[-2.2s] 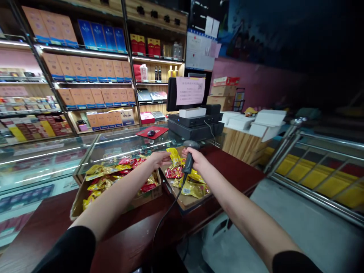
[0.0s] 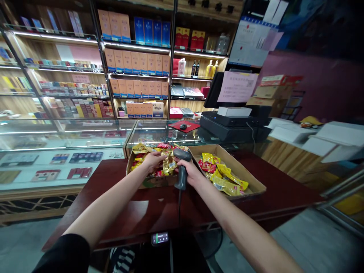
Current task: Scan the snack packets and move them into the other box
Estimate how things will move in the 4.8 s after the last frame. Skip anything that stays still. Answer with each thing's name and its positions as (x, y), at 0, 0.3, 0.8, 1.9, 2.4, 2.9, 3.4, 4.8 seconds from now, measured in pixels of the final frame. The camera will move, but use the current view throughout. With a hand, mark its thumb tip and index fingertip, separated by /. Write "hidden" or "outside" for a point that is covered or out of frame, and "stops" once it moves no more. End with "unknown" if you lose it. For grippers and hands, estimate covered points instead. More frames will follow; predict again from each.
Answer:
gray handheld barcode scanner: (183, 162) (186, 167) (179, 191) (182, 178) (196, 153) (240, 153) (213, 151) (182, 158)
gold foil snack packet: (169, 162) (171, 162) (168, 163) (166, 163) (181, 155) (222, 154) hidden hidden
left hand: (170, 155)/(164, 155) (171, 157)/(167, 155) (169, 159)/(167, 157) (167, 159)/(166, 157) (183, 149)/(180, 148) (224, 149)/(222, 149) (194, 147)/(192, 146) (171, 159)/(170, 160)
right hand: (177, 164)/(176, 159) (178, 170)/(178, 165) (170, 189)/(171, 193) (174, 179)/(174, 177) (190, 152)/(189, 151) (233, 149)/(233, 149) (208, 151)/(205, 148) (178, 160)/(176, 155)

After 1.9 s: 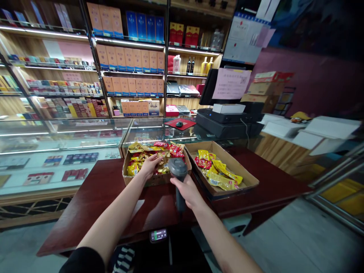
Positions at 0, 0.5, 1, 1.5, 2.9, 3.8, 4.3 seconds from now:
gray handheld barcode scanner: (178, 176) (191, 151) (234, 149) (208, 148) (179, 156) (174, 176) (170, 178)
gold foil snack packet: (163, 162) (178, 153) (217, 151) hidden hidden hidden hidden
red snack packet: hidden hidden hidden hidden (166, 157) (162, 151) (161, 151)
left hand: (164, 157)/(163, 155) (179, 147)/(177, 146) (219, 145)/(217, 146) (190, 145)/(188, 144) (168, 158)/(166, 158) (164, 153)/(163, 152) (163, 153)/(163, 152)
right hand: (170, 177)/(171, 175) (186, 150)/(185, 149) (227, 146)/(228, 146) (204, 148)/(200, 146) (174, 158)/(172, 154) (164, 175)/(167, 177) (161, 177)/(163, 178)

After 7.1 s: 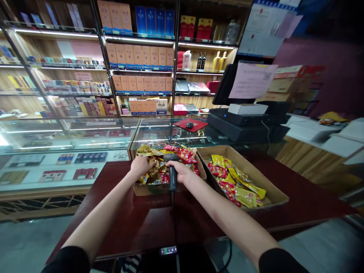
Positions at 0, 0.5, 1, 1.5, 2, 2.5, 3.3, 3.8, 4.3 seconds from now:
gray handheld barcode scanner: (172, 167) (184, 164) (197, 183) (198, 211) (199, 211) (201, 211) (192, 164) (236, 153) (236, 157)
gold foil snack packet: (152, 162) (168, 153) (183, 159) (182, 164) (181, 163) (180, 163) (180, 165) (217, 151) hidden
left hand: (156, 162)/(149, 164) (171, 152)/(167, 149) (185, 157)/(182, 157) (182, 162)/(179, 161) (180, 161)/(178, 160) (178, 161)/(178, 159) (179, 161)/(177, 159) (215, 145)/(217, 147) (213, 149)/(213, 151)
right hand: (167, 165)/(167, 165) (178, 162)/(178, 159) (187, 185)/(188, 179) (187, 212)/(188, 212) (187, 211)/(188, 212) (188, 211)/(189, 211) (186, 165)/(187, 163) (228, 149)/(230, 148) (228, 153)/(230, 151)

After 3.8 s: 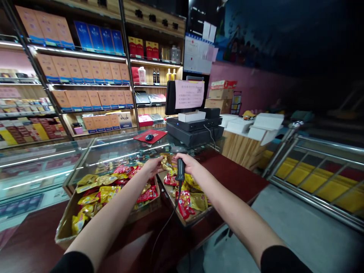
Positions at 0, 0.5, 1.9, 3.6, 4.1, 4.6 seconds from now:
gray handheld barcode scanner: (181, 161) (181, 165) (126, 189) (124, 242) (124, 243) (144, 187)
yellow snack packet: hidden hidden (109, 186) (127, 185) (127, 187) (127, 183)
left hand: (164, 157)/(166, 158) (162, 162)/(163, 163) (108, 191)/(106, 193) (125, 189)/(127, 187) (125, 190)/(127, 187) (126, 187)/(126, 185)
right hand: (174, 158)/(175, 157) (175, 162)/(175, 161) (120, 190)/(120, 188) (109, 246)/(113, 249) (107, 247)/(114, 252) (136, 189)/(137, 185)

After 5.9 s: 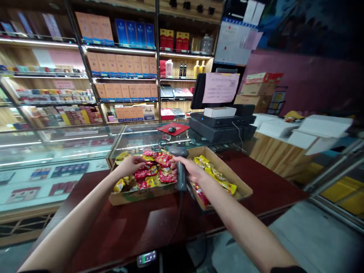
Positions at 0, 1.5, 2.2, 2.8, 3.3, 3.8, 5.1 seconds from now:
gray handheld barcode scanner: (180, 162) (166, 170) (161, 180) (157, 184) (157, 185) (182, 166) (160, 170)
gold foil snack packet: hidden (153, 167) (151, 164) (150, 167) (151, 169) (166, 163) (213, 167)
left hand: (147, 165)/(147, 164) (151, 163)/(150, 162) (152, 160)/(148, 156) (152, 163)/(148, 160) (152, 164)/(149, 161) (167, 162)/(164, 160) (145, 169)/(146, 165)
right hand: (174, 159)/(173, 164) (160, 169)/(162, 168) (154, 180)/(158, 178) (150, 185)/(154, 184) (150, 186)/(153, 186) (177, 164)/(176, 162) (155, 170)/(155, 167)

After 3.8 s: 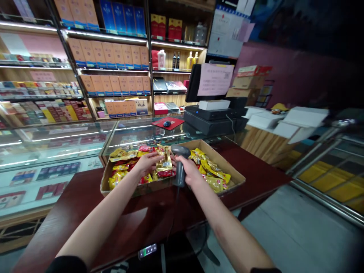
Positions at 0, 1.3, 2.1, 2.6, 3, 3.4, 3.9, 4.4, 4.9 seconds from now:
gray handheld barcode scanner: (181, 159) (158, 165) (148, 173) (151, 171) (158, 168) (163, 165) (164, 163) (152, 181) (153, 180)
gold foil snack packet: (164, 157) (212, 159) stops
yellow snack packet: hidden hidden hidden (129, 166) (144, 157) (149, 155) (144, 151) (146, 153) (148, 153)
left hand: (165, 157)/(162, 155) (143, 165)/(143, 161) (128, 178)/(125, 173) (129, 172)/(133, 169) (144, 175)/(149, 172) (146, 165)/(148, 160) (146, 159)/(143, 147) (148, 156)/(147, 156) (150, 155)/(149, 154)
right hand: (176, 158)/(174, 156) (154, 165)/(153, 162) (143, 172)/(143, 169) (144, 168)/(147, 165) (150, 165)/(153, 162) (154, 164)/(158, 160) (154, 161)/(158, 158) (144, 181)/(148, 186) (144, 181)/(148, 188)

